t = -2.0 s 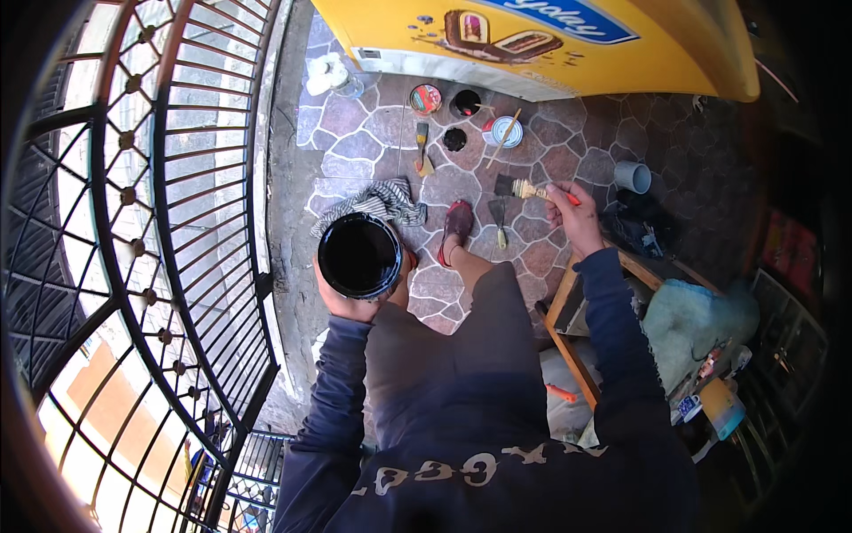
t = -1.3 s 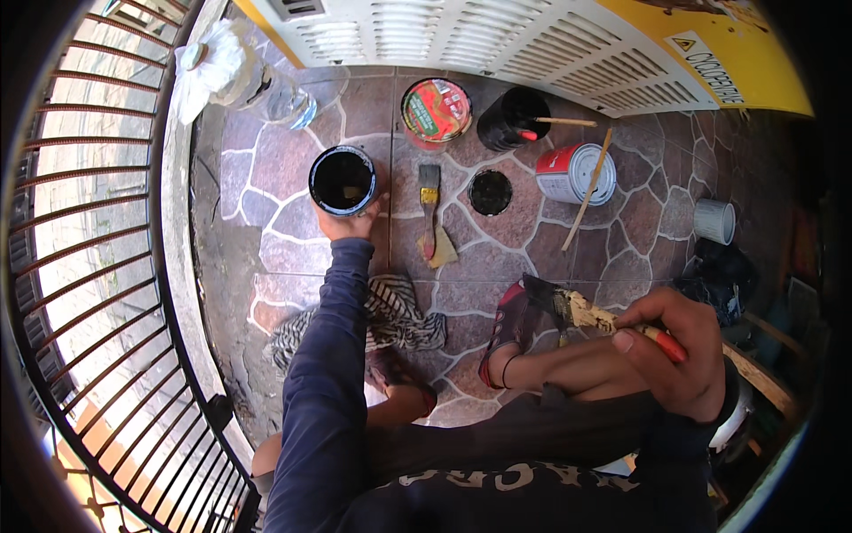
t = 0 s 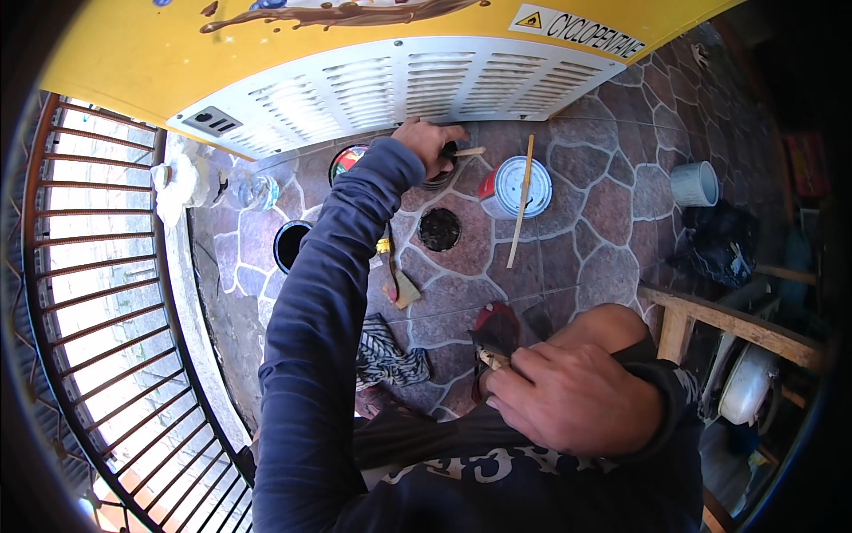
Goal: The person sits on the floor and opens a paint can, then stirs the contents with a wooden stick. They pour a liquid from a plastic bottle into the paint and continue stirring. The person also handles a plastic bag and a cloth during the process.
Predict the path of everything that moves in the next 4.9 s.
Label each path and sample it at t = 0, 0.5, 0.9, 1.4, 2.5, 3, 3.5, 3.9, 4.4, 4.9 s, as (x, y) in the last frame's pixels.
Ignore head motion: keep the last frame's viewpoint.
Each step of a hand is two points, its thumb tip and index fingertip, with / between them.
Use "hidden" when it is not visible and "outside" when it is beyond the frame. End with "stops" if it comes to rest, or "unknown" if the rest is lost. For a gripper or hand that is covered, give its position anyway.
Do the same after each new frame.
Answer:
paintbrush with orange-tipped handle: (490, 360) (495, 173) (434, 153) (429, 155) (433, 148) (428, 142) (434, 147) stops
black-stained can lid: (439, 229) (439, 229) (439, 229) (439, 229) (439, 229) (439, 229) (442, 229) (434, 239) (318, 273) (285, 263)
short wooden stick: (467, 152) (437, 120) (423, 119) (417, 137) stops
left hand: (447, 167)/(461, 140) (426, 138)/(438, 119) (416, 137)/(424, 114) (438, 262)/(421, 239) (451, 268)/(412, 231) (449, 269)/(412, 233) (457, 247)/(424, 216) (451, 251)/(429, 232) (316, 282)/(336, 248) (292, 278)/(298, 279)
right hand: (510, 402)/(516, 387) (507, 188)/(509, 174) (438, 161)/(439, 150) (431, 158)/(432, 148) (435, 149)/(446, 146) (430, 143)/(439, 139) (471, 160)/(476, 147) (450, 259)/(439, 210) (350, 293)/(305, 226) (315, 262)/(264, 227)

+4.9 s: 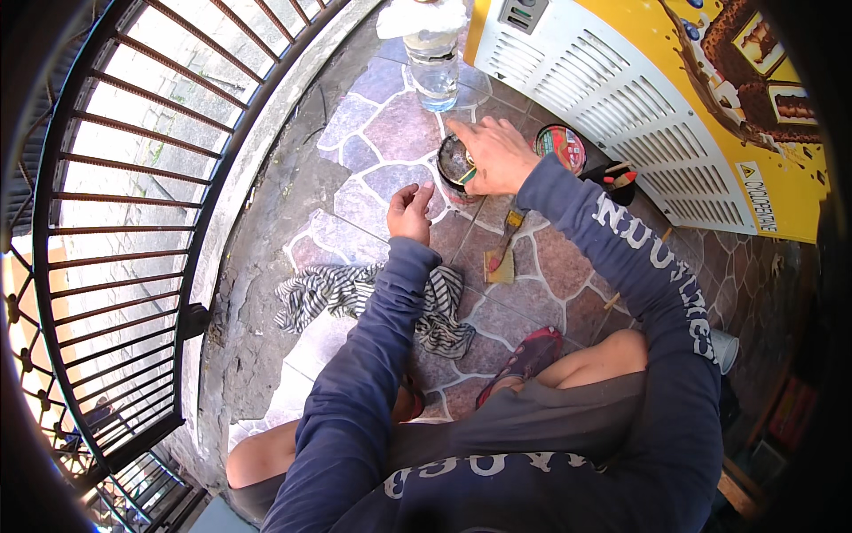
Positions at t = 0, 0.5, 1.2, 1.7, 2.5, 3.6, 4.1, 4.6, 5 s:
red can of gold paint: (643, 249) (643, 249) (643, 249) (643, 249) (643, 249) (595, 252) (592, 258) stops
white can lid with gold underside: (649, 253) (649, 253) (649, 253) (649, 253) (649, 253) (609, 251) (610, 262) stops
long wooden stirring stick: (663, 259) (663, 259) (663, 259) (663, 259) (663, 259) (625, 345) (671, 277) (671, 279) (661, 275)
putty knife with pale handle: (565, 376) (565, 376) (565, 376) (565, 376) (565, 376) (588, 365) (622, 303) (619, 302) (610, 303)
left hand: (427, 180)/(419, 186) (452, 158)/(431, 163) (454, 165)/(435, 174) (454, 165)/(439, 161) (569, 242)/(552, 231) (591, 279)/(595, 220) (582, 281)/(581, 223) (582, 268)/(580, 218) (585, 267)/(584, 217)
right hand: (468, 184)/(451, 118) (468, 156)/(483, 129) (461, 171)/(482, 162) (457, 181)/(488, 161) (654, 285)/(653, 289) (567, 367)/(580, 370) (615, 308)/(625, 313) (612, 309)/(620, 310) (603, 304)/(611, 310)

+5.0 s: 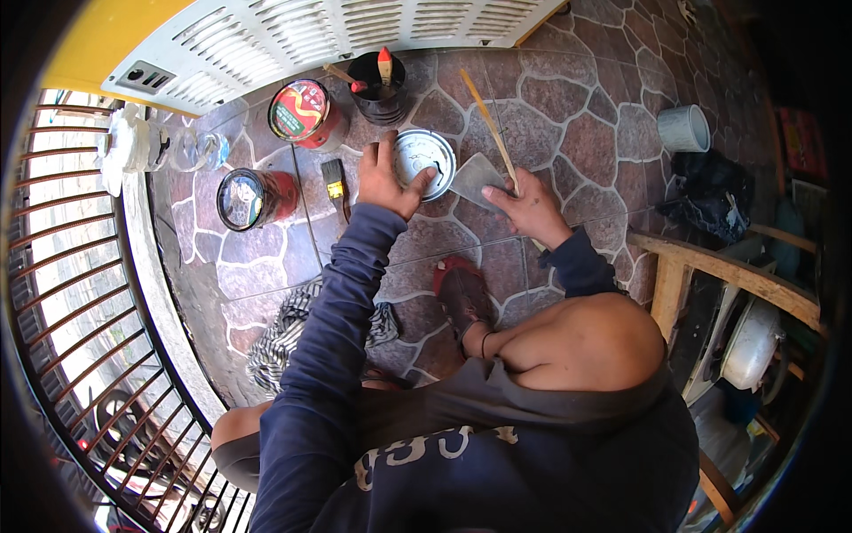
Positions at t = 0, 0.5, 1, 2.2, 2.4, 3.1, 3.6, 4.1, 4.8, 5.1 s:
white can lid with gold underside: (421, 164) (422, 163) (425, 163) (429, 159) (428, 159) (369, 146) (351, 161) (355, 182) (366, 175) (366, 176)
long wooden stirring stick: (490, 127) (475, 119) (498, 124) (511, 124) (523, 131) (520, 126) (526, 135) (507, 135) (411, 145) (426, 142)
putty knife with pale handle: (487, 188) (470, 189) (484, 187) (499, 188) (508, 182) (512, 190) (518, 204) stops
left hand: (432, 174)/(390, 131) (436, 175)/(391, 135) (432, 176)/(404, 126) (450, 178)/(400, 127) (452, 190)/(409, 127) (339, 150)/(360, 134) (317, 182)/(326, 172) (328, 195)/(334, 191) (350, 193)/(341, 189) (349, 195)/(339, 191)
right hand: (485, 192)/(506, 187) (464, 178)/(471, 181) (482, 188)/(510, 192) (491, 176)/(507, 190) (505, 179)/(525, 189) (531, 168)/(531, 174) (552, 157)/(544, 149) (570, 119)/(553, 116) (424, 148)/(427, 147) (423, 140)/(428, 136)

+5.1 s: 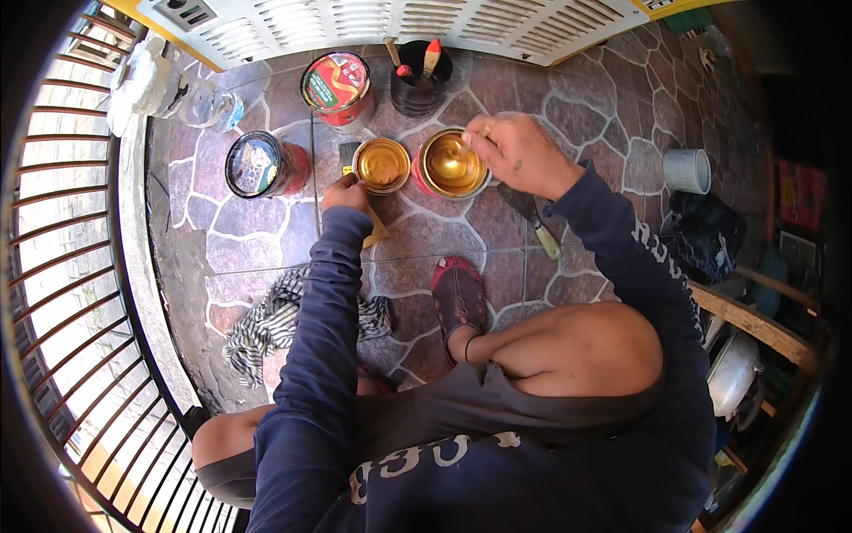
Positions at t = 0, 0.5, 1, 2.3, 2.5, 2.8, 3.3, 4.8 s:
red can of gold paint: (451, 164) (450, 167) (470, 154) (472, 148) stops
long wooden stirring stick: (474, 137) (475, 135) (492, 133) (491, 130) (477, 121) (489, 133) (518, 125) (481, 133)
left hand: (360, 182)/(349, 176) (449, 206)/(414, 146) (479, 194)/(433, 133) (478, 186)/(433, 129) stops
right hand: (464, 135)/(465, 134) (464, 139)/(464, 136) (486, 128)/(488, 129) (486, 123)/(488, 120) (482, 122)/(481, 120) (498, 121)/(500, 122) (548, 111)/(542, 112) (486, 120)/(486, 124)

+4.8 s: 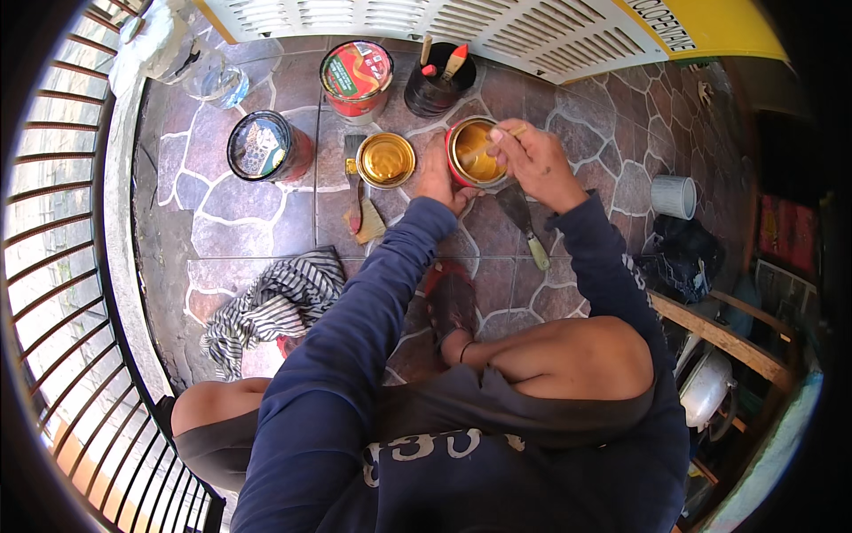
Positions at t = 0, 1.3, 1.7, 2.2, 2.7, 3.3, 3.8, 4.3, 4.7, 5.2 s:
long wooden stirring stick: (495, 143) (508, 151) (504, 145) (513, 134) (513, 133) (516, 131) (513, 142) (520, 128) (518, 127) (507, 142)
left hand: (479, 191)/(444, 129) (478, 193)/(442, 130) (477, 189)/(441, 127) (477, 188)/(440, 126) (476, 187)/(442, 125) (478, 186)/(444, 124) (478, 188)/(444, 124) (471, 185)/(429, 137) (332, 191)/(331, 181) (204, 118)/(164, 107)
right hand: (503, 131)/(500, 135) (516, 129)/(512, 132) (517, 123)/(514, 130) (521, 122)/(518, 128) (516, 122)/(515, 127) (529, 121)/(521, 126) (528, 130)/(515, 135) (532, 123)/(523, 129) (522, 125)/(517, 126) (537, 123)/(528, 130)

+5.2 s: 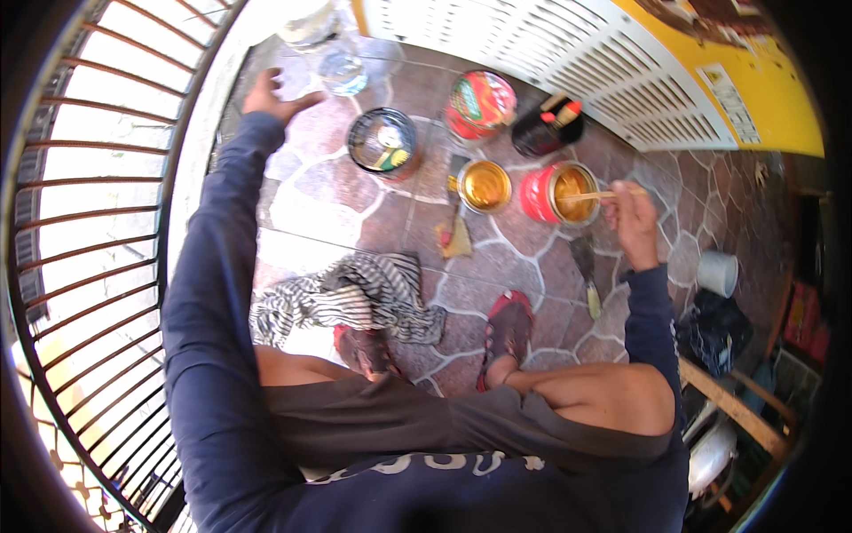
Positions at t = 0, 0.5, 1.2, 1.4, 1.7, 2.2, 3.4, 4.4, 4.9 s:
clear bottle with white plastic over its top: (319, 37) (311, 23) (193, 205) (175, 204) (192, 192) (204, 185) (196, 195) (216, 193) (203, 193)
tan rubber band: hidden hidden hidden hidden hidden hidden hidden (292, 108) (316, 175)
left hand: (320, 97)/(276, 74) (352, 40)/(324, 23) (297, 201)/(273, 153) (240, 186)/(256, 147) (242, 144)/(265, 151) (255, 129)/(283, 134) (248, 133)/(276, 136) (246, 128)/(272, 134) (219, 141)/(243, 137)
right hand: (623, 185)/(613, 188) (630, 225)/(633, 234) (233, 172)/(244, 153) (235, 167)/(248, 148) (244, 171)/(257, 145) (259, 153)/(274, 137) (270, 162)/(268, 133) (276, 91)/(294, 102) (318, 156)/(330, 174)

